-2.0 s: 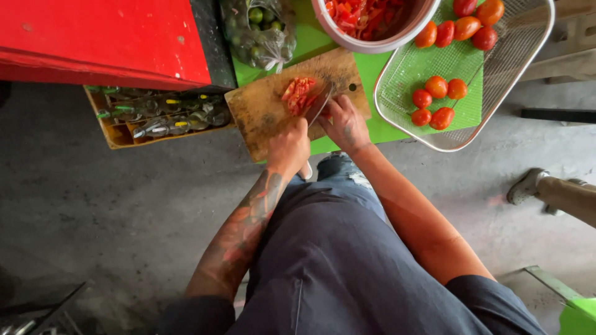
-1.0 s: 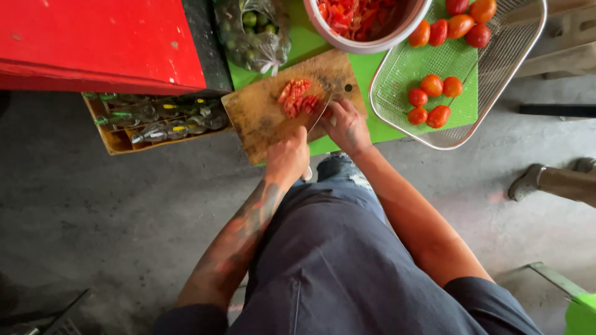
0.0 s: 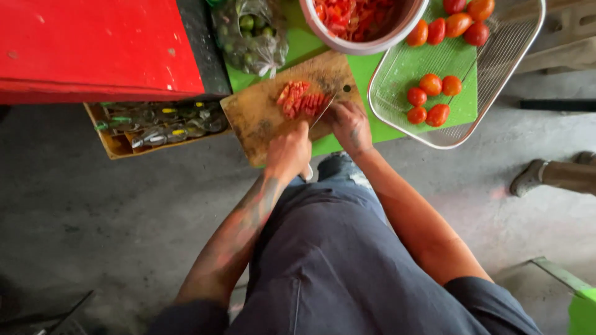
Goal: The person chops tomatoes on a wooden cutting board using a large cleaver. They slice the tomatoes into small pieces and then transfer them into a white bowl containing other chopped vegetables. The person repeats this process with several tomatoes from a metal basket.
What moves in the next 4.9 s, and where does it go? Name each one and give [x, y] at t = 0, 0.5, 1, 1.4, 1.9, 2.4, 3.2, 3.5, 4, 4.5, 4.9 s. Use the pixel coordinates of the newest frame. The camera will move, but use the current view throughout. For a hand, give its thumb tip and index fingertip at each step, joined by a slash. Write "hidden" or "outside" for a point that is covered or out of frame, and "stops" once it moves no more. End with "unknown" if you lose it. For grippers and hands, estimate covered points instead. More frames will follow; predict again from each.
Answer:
steel cleaver with black handle: [322, 110] [244, 137] [228, 153] [327, 25] outside [278, 8] [283, 136] [268, 134] [282, 125] [277, 111] [294, 108]
wooden cutting board: [292, 107] [290, 112] [297, 147] [447, 57] [513, 4] [457, 86] [290, 110] stops
chopped red tomato: [302, 100] [302, 107] [306, 141] [443, 42] hidden hidden hidden hidden hidden hidden hidden
dark red tomato: [454, 4] [454, 4] [454, 4] [454, 4] [454, 4] [454, 4] [454, 4] [454, 4] outside [336, 96] [310, 98]
left hand: [305, 140]/[303, 135] [243, 162]/[233, 148] [223, 180]/[225, 180] [302, 64]/[288, 51] outside [270, 55]/[257, 42] [281, 170]/[268, 147] [272, 168]/[255, 143] [282, 150]/[265, 131] [275, 138]/[267, 137] [287, 139]/[280, 139]
right hand: [329, 115]/[329, 105] [345, 129]/[361, 105] [351, 164]/[351, 140] [485, 112]/[517, 68] [520, 50]/[562, 31] [497, 153]/[535, 122] [409, 118]/[411, 100] [463, 60]/[473, 38] [453, 1]/outside [333, 112]/[338, 83] [309, 106]/[315, 88]

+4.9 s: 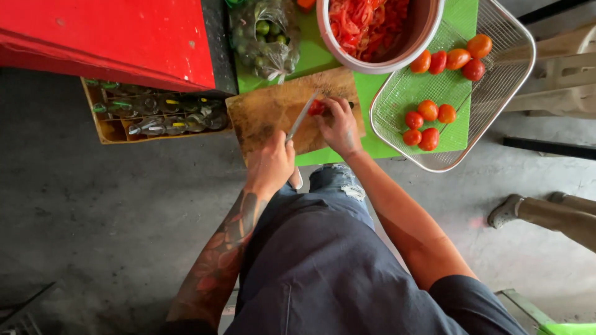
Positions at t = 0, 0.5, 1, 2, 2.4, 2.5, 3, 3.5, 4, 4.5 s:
steel cleaver with black handle: [302, 115] [302, 124] [303, 123] [315, 125] [320, 125] [326, 113] [326, 122] [321, 118] [290, 134] [302, 127]
left hand: [291, 144]/[284, 143] [290, 152]/[284, 150] [290, 155]/[287, 150] [295, 155]/[295, 146] [302, 151]/[301, 144] [306, 140]/[306, 134] [307, 148]/[307, 142] [308, 148]/[305, 141] [279, 164]/[274, 157] [290, 152]/[286, 149]
right hand: [316, 115]/[323, 99] [315, 117]/[318, 103] [324, 120]/[329, 105] [319, 127]/[324, 118] [320, 126]/[325, 115] [320, 127]/[325, 113] [324, 128]/[328, 118] [323, 128]/[328, 118] [304, 96]/[315, 78] [319, 122]/[331, 112]

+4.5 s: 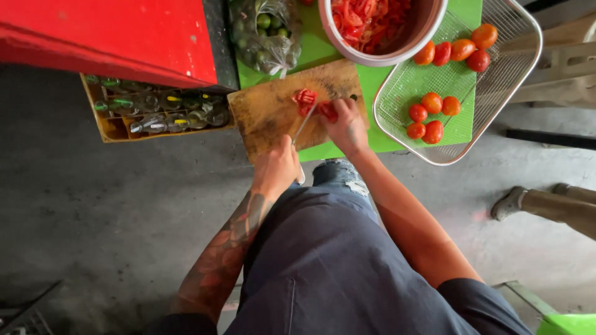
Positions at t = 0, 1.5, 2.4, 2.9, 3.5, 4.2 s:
steel cleaver with black handle: [304, 123] [329, 124] [241, 132] [272, 90] outside outside
wooden cutting board: [297, 110] [297, 110] [292, 129] [357, 133] [549, 29] [537, 3]
dark red tomato: [314, 104] [314, 107] [318, 131] [389, 136] [580, 33] hidden
left hand: [293, 149]/[289, 145] [312, 147]/[311, 135] [238, 153]/[239, 147] unknown
right hand: [321, 118]/[333, 107] [330, 123]/[331, 118] [355, 147]/[358, 145] [420, 173]/[419, 145] outside [552, 50]/[594, 41]

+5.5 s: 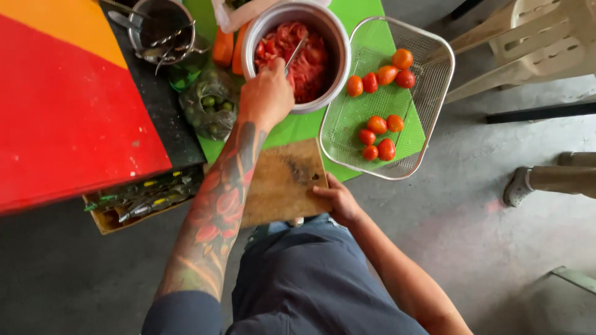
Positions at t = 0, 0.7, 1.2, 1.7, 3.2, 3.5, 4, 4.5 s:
steel cleaver with black handle: [296, 52] [242, 181] [232, 178] [257, 177] [274, 184] [279, 175] [270, 181] [279, 166]
wooden cutting board: [270, 183] [264, 170] stops
orange-red oval tomato: [386, 75] [386, 75] [381, 71] [386, 90] [287, 161] [288, 159] [274, 154] [276, 157]
left hand: [283, 78]/[280, 71] [242, 208]/[231, 203] [239, 204]/[232, 211] [262, 201]/[251, 201] [271, 213]/[267, 206] [277, 206]/[273, 199] [267, 205]/[264, 200] [272, 196]/[269, 190]
right hand: [314, 189]/[312, 176] [344, 173]/[350, 153] [386, 85]/[386, 62] [377, 104]/[380, 93] [282, 176]/[281, 161] [284, 173]/[285, 159] [287, 179]/[286, 165] [285, 177]/[287, 171]

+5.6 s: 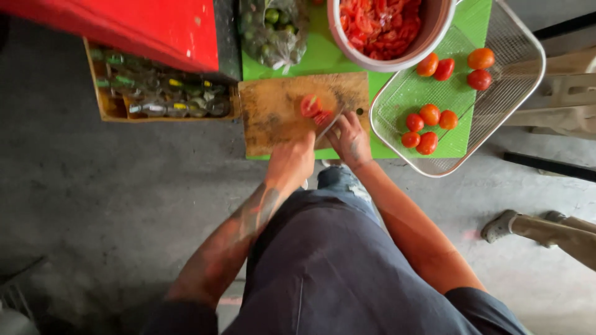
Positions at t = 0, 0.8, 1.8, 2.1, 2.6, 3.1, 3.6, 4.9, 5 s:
steel cleaver with black handle: [329, 124] [337, 117] [279, 122] [318, 138] [312, 130] [316, 116] [325, 111] [335, 111] [334, 121]
orange-red oval tomato: [315, 110] [316, 111] [306, 108] [322, 115] [298, 111] [299, 108] [303, 109] stops
left hand: [310, 149]/[310, 141] [317, 146]/[316, 133] [277, 152]/[273, 150] [306, 159]/[303, 153] [295, 161]/[292, 154] [301, 150]/[299, 140] [307, 144]/[305, 135] [316, 141]/[314, 135] [316, 146]/[314, 139]
right hand: [326, 130]/[333, 120] [328, 129]/[335, 121] [302, 113]/[309, 89] [328, 117]/[343, 106] [321, 129]/[327, 114] [319, 129]/[325, 112] [321, 127]/[329, 117] [329, 127]/[334, 117] [330, 127]/[335, 118]

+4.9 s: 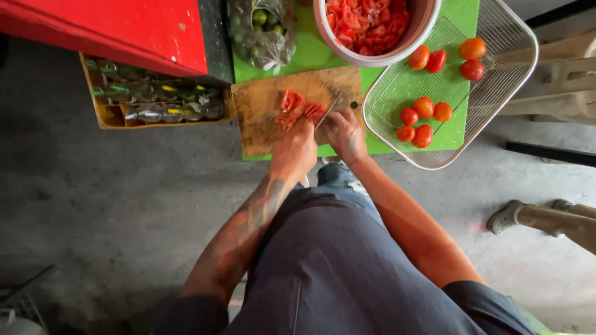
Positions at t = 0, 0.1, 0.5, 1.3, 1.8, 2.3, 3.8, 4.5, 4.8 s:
steel cleaver with black handle: [326, 112] [325, 121] [327, 116] [224, 137] [269, 72] [473, 12] [248, 141] [263, 110] [285, 111]
wooden cutting board: [298, 111] [298, 111] [298, 111] [285, 144] [373, 118] [506, 39] [310, 113] stops
orange-red oval tomato: [298, 110] [298, 112] [299, 113] [288, 142] [367, 111] outside hidden hidden hidden
red plum tomato: [436, 61] [436, 61] [436, 61] [436, 61] [436, 61] [436, 61] [436, 61] [438, 64] [333, 121]
left hand: [309, 142]/[307, 136] [309, 148]/[307, 141] [310, 144]/[308, 136] [222, 160]/[217, 154] [259, 114]/[253, 104] [434, 29]/[426, 29] [264, 179]/[240, 162] [277, 138]/[267, 131] [288, 140]/[277, 139]
right hand: [322, 128]/[326, 117] [322, 127]/[327, 118] [323, 127]/[328, 120] [330, 150]/[343, 140] [435, 154]/[435, 136] [526, 64]/[566, 54] [389, 149]/[391, 140] [443, 69]/[449, 58] [329, 129]/[342, 108]

